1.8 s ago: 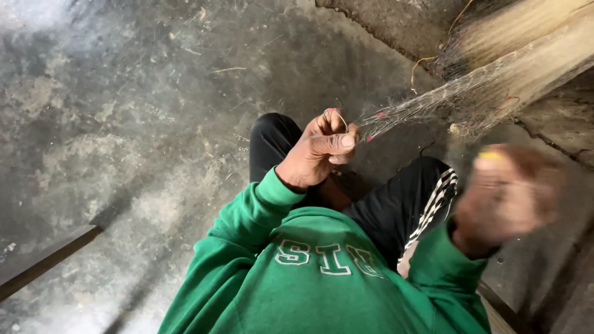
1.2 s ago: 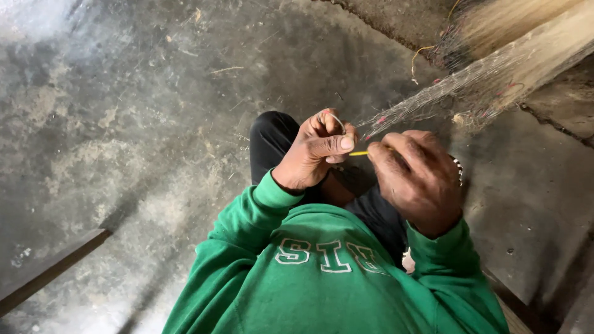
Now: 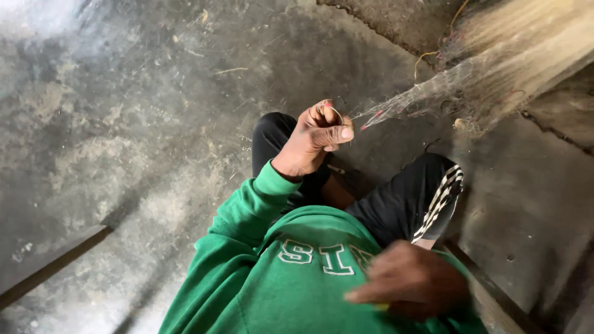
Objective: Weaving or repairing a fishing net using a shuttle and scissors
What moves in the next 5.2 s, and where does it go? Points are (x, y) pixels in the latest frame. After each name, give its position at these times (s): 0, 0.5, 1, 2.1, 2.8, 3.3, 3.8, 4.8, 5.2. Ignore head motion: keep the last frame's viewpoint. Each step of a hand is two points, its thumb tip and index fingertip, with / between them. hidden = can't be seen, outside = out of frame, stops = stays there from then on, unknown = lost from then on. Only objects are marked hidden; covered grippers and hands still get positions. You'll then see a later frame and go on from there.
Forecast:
yellow netting shuttle: (381, 305) (272, 274) hidden (478, 182) (354, 147) (407, 232) (340, 253) (211, 294) (272, 230)
fishing net with metal rings: (497, 72) (495, 65) (487, 72) (493, 72) (487, 70) (486, 70) (489, 66) (492, 79) (469, 81)
left hand: (351, 134)/(322, 125) (340, 121)/(320, 112) (348, 137)/(320, 125) (349, 136)/(318, 129) (342, 127)/(314, 123) (344, 127)/(316, 123) (339, 113)/(306, 110) (343, 163)/(334, 135) (280, 114)/(323, 121)
right hand: (372, 296)/(351, 291) (279, 271)/(263, 275) (388, 178)/(374, 159) (478, 188)/(473, 172) (358, 150)/(366, 146) (386, 236)/(381, 225) (394, 206)/(384, 200) (211, 298)/(180, 285) (319, 246)/(307, 246)

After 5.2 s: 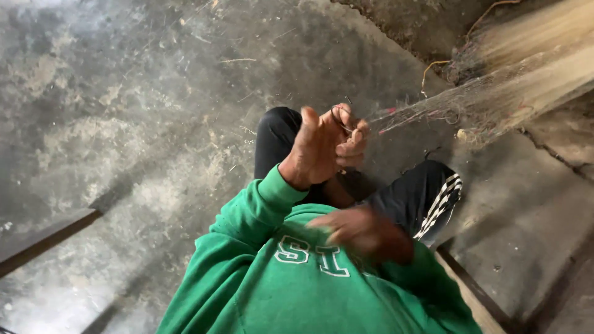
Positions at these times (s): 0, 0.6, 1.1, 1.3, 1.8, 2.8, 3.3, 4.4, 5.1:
yellow netting shuttle: (292, 227) (376, 147) (381, 151) (365, 147) (473, 171) (510, 155) (398, 138) (483, 199) (588, 234)
fishing net with metal rings: (501, 91) (513, 88) (513, 88) (518, 89) (513, 87) (522, 86) (520, 86) (543, 93) (525, 89)
left hand: (303, 109)/(346, 120) (267, 114)/(338, 123) (268, 109)/(343, 125) (278, 112)/(345, 128) (345, 130)/(336, 121) (327, 108)/(339, 102) (327, 119)/(339, 112) (351, 129)/(353, 130) (334, 113)/(345, 116)
right hand: (333, 245)/(319, 245) (375, 148)/(381, 145) (368, 151)/(378, 142) (363, 146)/(365, 136) (460, 182)/(452, 167) (521, 157)/(533, 159) (373, 145)/(372, 138) (463, 200)/(457, 187) (531, 210)/(528, 204)

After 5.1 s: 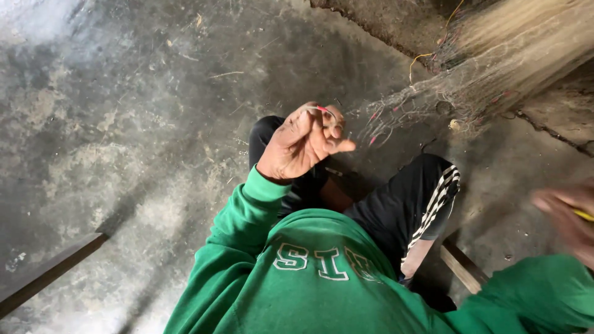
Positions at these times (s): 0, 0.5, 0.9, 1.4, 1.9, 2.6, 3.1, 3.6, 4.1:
yellow netting shuttle: (584, 215) (490, 186) (391, 144) (379, 137) (360, 159) (385, 150) (397, 145) (393, 138) (389, 137)
fishing net with metal rings: (492, 76) (510, 76) (507, 80) (495, 76) (494, 73) (481, 74) (484, 71) stops
left hand: (310, 118)/(320, 119) (312, 136)/(322, 144) (310, 148)/(329, 161) (310, 160)/(333, 174) (314, 148)/(340, 152) (311, 144)/(308, 142) (328, 128)/(313, 127) (338, 122)/(315, 126) (335, 118)/(316, 121)
right hand: (524, 195)/(522, 189) (492, 189)/(511, 173) (403, 139)/(409, 162) (393, 132)/(396, 153) (363, 157)/(366, 149) (319, 239)/(314, 228) (372, 150)/(367, 141) (368, 136)/(368, 134) (364, 140)/(361, 136)

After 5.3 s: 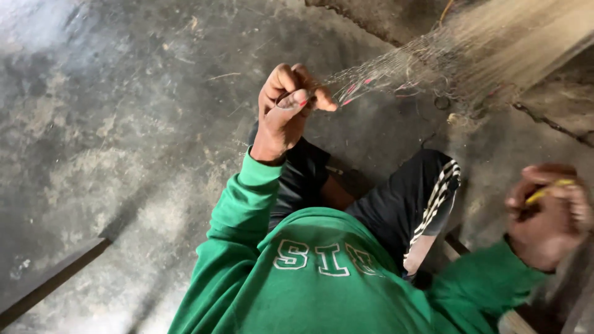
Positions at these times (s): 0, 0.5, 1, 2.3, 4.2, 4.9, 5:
yellow netting shuttle: (544, 192) hidden hidden outside (503, 146) (309, 198) (309, 200)
fishing net with metal rings: (473, 58) (476, 62) (475, 62) (463, 56) (475, 65) (489, 62) (490, 64)
left hand: (305, 94)/(289, 102) (312, 102)/(299, 109) (284, 101)/(305, 112) (265, 76)/(285, 95) (311, 126)/(319, 132) (345, 166)/(342, 149) (341, 162)/(339, 149)
right hand: (556, 184)/(531, 187) (581, 207)/(570, 176) unknown

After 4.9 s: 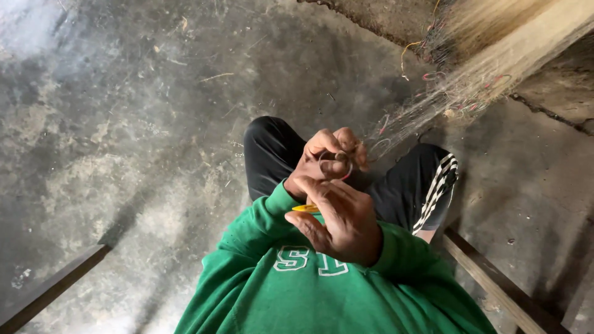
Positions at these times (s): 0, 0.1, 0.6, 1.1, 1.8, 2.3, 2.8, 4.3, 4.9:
yellow netting shuttle: (306, 209) (306, 211) (300, 193) (382, 159) (356, 158) (359, 158) (410, 245) (364, 172) (360, 151)
fishing net with metal rings: (487, 65) (488, 66) (493, 68) (469, 68) (469, 73) (471, 73) (478, 72) (470, 70) (471, 70)
left hand: (343, 172)/(338, 156) (338, 169)/(336, 156) (347, 161)/(334, 154) (325, 133)/(330, 140) (329, 129)/(340, 146) (334, 138)/(338, 145) (360, 144)/(357, 151) (316, 126)/(324, 125) (327, 120)/(331, 129)
right hand: (287, 215)/(293, 177) (286, 219)/(294, 180) (284, 193)/(297, 161) (386, 166)/(383, 153) (358, 157)/(370, 159) (361, 156)/(368, 159) (428, 248)/(448, 239) (362, 185)/(353, 162) (370, 140)/(350, 125)

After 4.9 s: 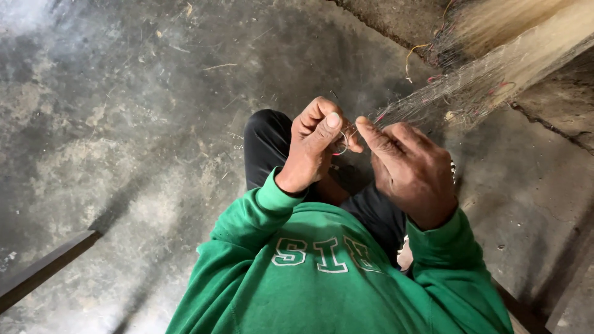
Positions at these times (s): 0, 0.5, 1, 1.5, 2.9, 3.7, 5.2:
yellow netting shuttle: (369, 148) (367, 131) (397, 149) (458, 142) (414, 170) (390, 179) (408, 159)
fishing net with metal rings: (487, 72) (484, 75) (491, 71) (484, 73) (508, 67) (513, 75) (499, 71)
left hand: (337, 115)/(340, 125) (343, 109)/(348, 129) (363, 114)/(359, 134) (351, 114)/(343, 129) (363, 130)/(366, 129) (396, 118)/(406, 136) (330, 123)/(330, 116)
right hand: (379, 138)/(360, 122) (375, 131)/(366, 122) (406, 149)/(411, 146) (437, 150)/(447, 127) (393, 171)/(398, 147) (360, 176)/(359, 180) (379, 150)/(375, 154)

